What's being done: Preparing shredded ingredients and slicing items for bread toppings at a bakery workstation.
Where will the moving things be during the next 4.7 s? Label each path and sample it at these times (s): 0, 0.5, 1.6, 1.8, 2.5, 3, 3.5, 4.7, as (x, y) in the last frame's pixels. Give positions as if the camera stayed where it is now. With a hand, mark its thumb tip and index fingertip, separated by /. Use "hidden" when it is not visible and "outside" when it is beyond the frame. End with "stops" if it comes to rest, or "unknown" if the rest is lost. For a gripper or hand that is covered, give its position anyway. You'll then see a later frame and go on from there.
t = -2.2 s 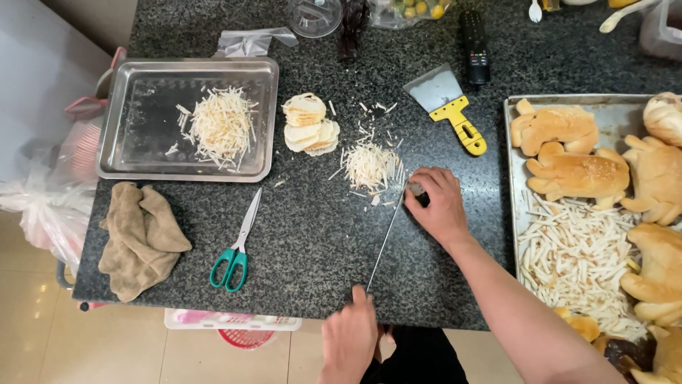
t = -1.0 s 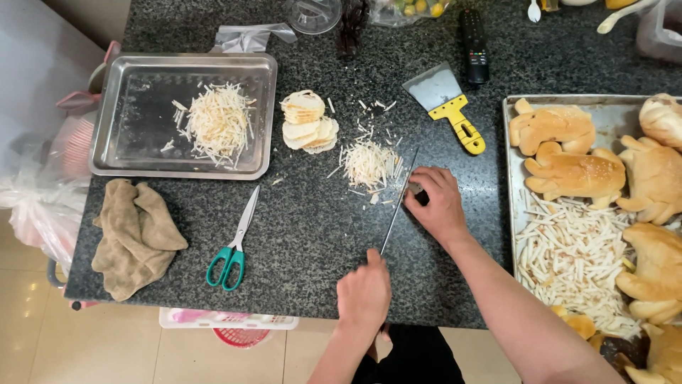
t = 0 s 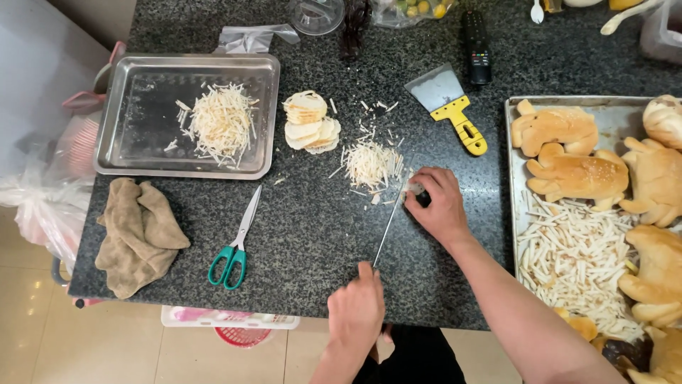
long knife with dark handle: (388, 230) (394, 222) (384, 237) (393, 225) (397, 215) (390, 237) (394, 225) (395, 226)
left hand: (374, 276)/(366, 283) (378, 273)/(369, 277) (370, 283)/(363, 289) (377, 280)/(367, 282) (380, 268)/(372, 270) (372, 294)/(363, 297) (375, 280)/(367, 285) (374, 280)/(365, 281)

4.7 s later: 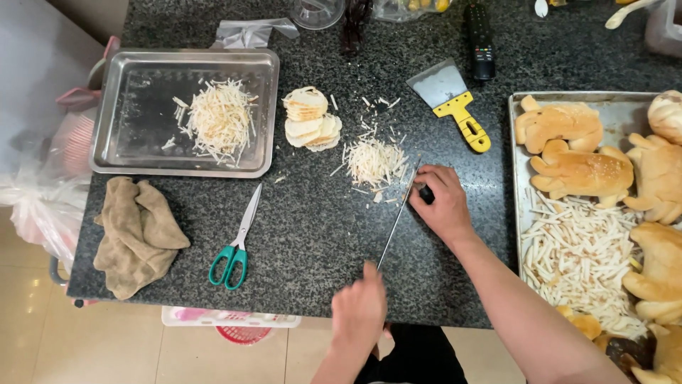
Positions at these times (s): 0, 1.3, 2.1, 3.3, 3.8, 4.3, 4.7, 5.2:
long knife with dark handle: (395, 223) (394, 224) (393, 226) (388, 239) (384, 243) (395, 228) (398, 221) (391, 242)
left hand: (375, 278)/(365, 279) (377, 277)/(367, 277) (377, 276)/(365, 275) (370, 291)/(362, 292) (366, 298)/(358, 302) (378, 280)/(370, 282) (380, 273)/(371, 275) (371, 293)/(362, 296)

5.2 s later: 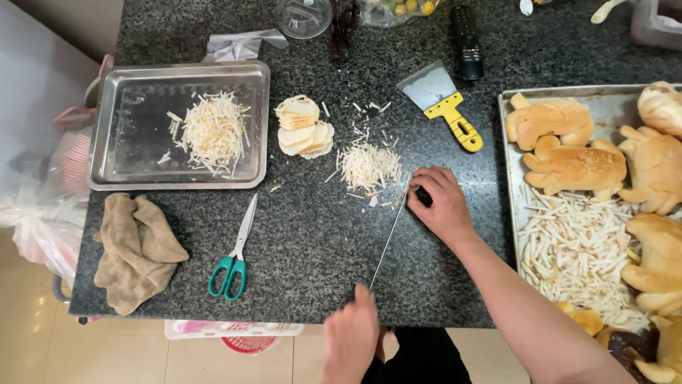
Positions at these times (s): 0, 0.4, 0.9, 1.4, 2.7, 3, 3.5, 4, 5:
long knife with dark handle: (387, 243) (388, 234) (392, 229) (391, 234) (392, 227) (390, 233) (382, 251) (395, 227) (393, 235)
left hand: (369, 296)/(361, 299) (373, 284)/(364, 287) (377, 280)/(367, 280) (373, 286)/(364, 289) (376, 277)/(369, 282) (375, 284)/(366, 289) (365, 306)/(357, 310) (376, 281)/(369, 285) (377, 287)/(369, 289)

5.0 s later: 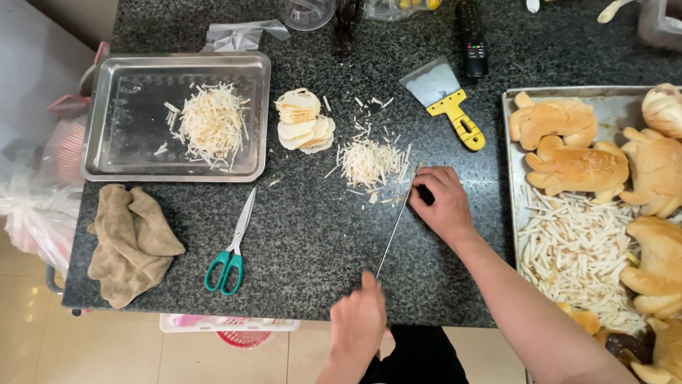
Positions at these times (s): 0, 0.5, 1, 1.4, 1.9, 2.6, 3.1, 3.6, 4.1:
long knife with dark handle: (393, 233) (384, 252) (395, 228) (397, 222) (393, 229) (388, 234) stops
left hand: (377, 285)/(368, 287) (369, 308)/(363, 315) (377, 282)/(367, 284) (379, 273)/(372, 278) (374, 288)/(365, 288) (370, 285)/(363, 286) (373, 284)/(365, 288) stops

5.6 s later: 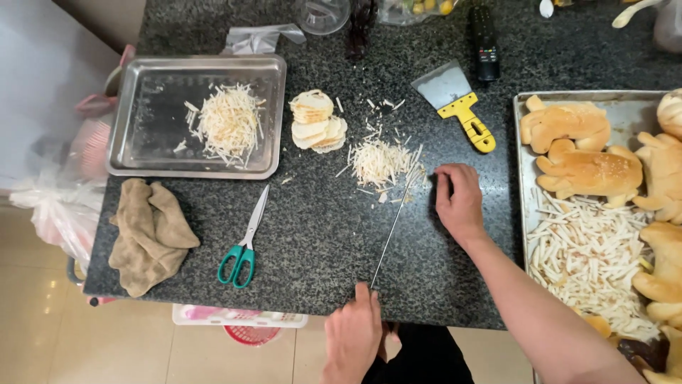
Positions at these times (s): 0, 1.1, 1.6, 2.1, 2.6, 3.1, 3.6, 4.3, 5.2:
long knife with dark handle: (388, 241) (400, 208) (369, 183) (359, 176) (333, 201) (320, 201) (326, 205) (296, 230) (296, 230)
small bunch of round bread slices: (312, 103) (312, 103) (312, 103) (312, 103) (312, 103) (305, 96) (344, 111) (384, 163) (397, 150)
small pile of shredded bread strips: (382, 163) (382, 163) (373, 152) (362, 147) stops
left hand: (372, 297)/(363, 300) (363, 242)/(363, 238) (349, 223)/(351, 215) (332, 200)/(333, 192) (316, 218)/(307, 204) (313, 218)/(306, 203) (314, 221)/(308, 208) (265, 250)/(261, 235) (246, 277)/(234, 248)
right hand: (437, 179)/(437, 175) (467, 175)/(467, 172) (463, 175)/(464, 171) (461, 174)/(462, 168) (326, 96)/(334, 80) (316, 100)/(322, 94) (354, 108)/(351, 105) (380, 162)/(381, 156) (389, 143)/(387, 137)

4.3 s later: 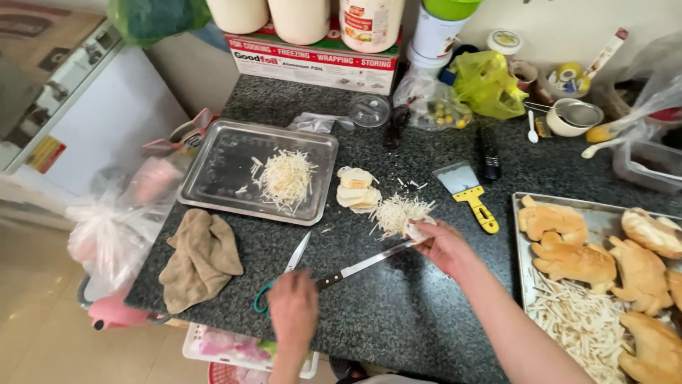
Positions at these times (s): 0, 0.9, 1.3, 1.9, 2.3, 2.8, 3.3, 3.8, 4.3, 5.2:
green-handled scissors: (288, 272) (288, 290) (361, 252) (397, 244) (398, 245) (394, 245) (399, 245) (398, 248) stops
small bunch of round bread slices: (419, 229) (432, 220) (428, 219) (431, 223) stops
left hand: (312, 286)/(311, 273) (284, 313)/(276, 285) (383, 270)/(361, 250) (403, 259)/(400, 250) (408, 260)/(403, 254) (407, 259)/(401, 249) (410, 259)/(403, 247) (408, 262)/(403, 250) stops
right hand: (417, 227)/(416, 223) (428, 213)/(425, 209) (420, 214)/(419, 211) (421, 217)/(418, 218) stops

